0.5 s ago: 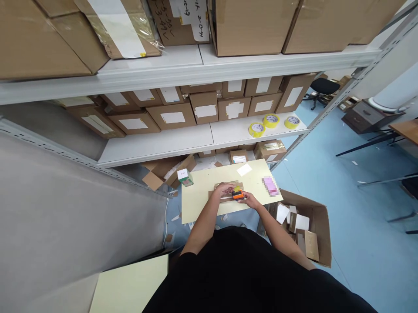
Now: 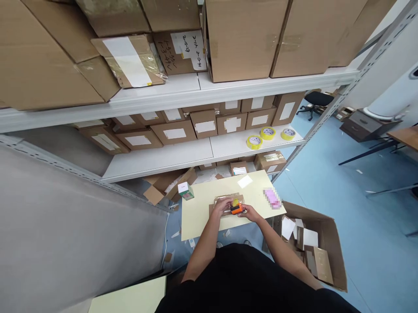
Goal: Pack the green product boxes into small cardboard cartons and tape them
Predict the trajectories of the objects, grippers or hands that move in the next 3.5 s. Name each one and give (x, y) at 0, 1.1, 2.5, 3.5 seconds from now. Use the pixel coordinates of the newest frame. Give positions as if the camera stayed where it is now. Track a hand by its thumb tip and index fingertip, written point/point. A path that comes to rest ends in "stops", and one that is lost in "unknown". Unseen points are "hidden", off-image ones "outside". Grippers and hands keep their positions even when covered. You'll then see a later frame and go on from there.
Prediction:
orange and blue tape dispenser: (237, 208) (236, 203) (233, 204) (263, 201)
left hand: (234, 198)/(232, 200) (219, 197)/(218, 198) (215, 212)/(209, 202) (220, 212)/(217, 200)
right hand: (238, 216)/(236, 210) (237, 205)/(240, 204) (234, 204)/(239, 202) (261, 202)/(268, 200)

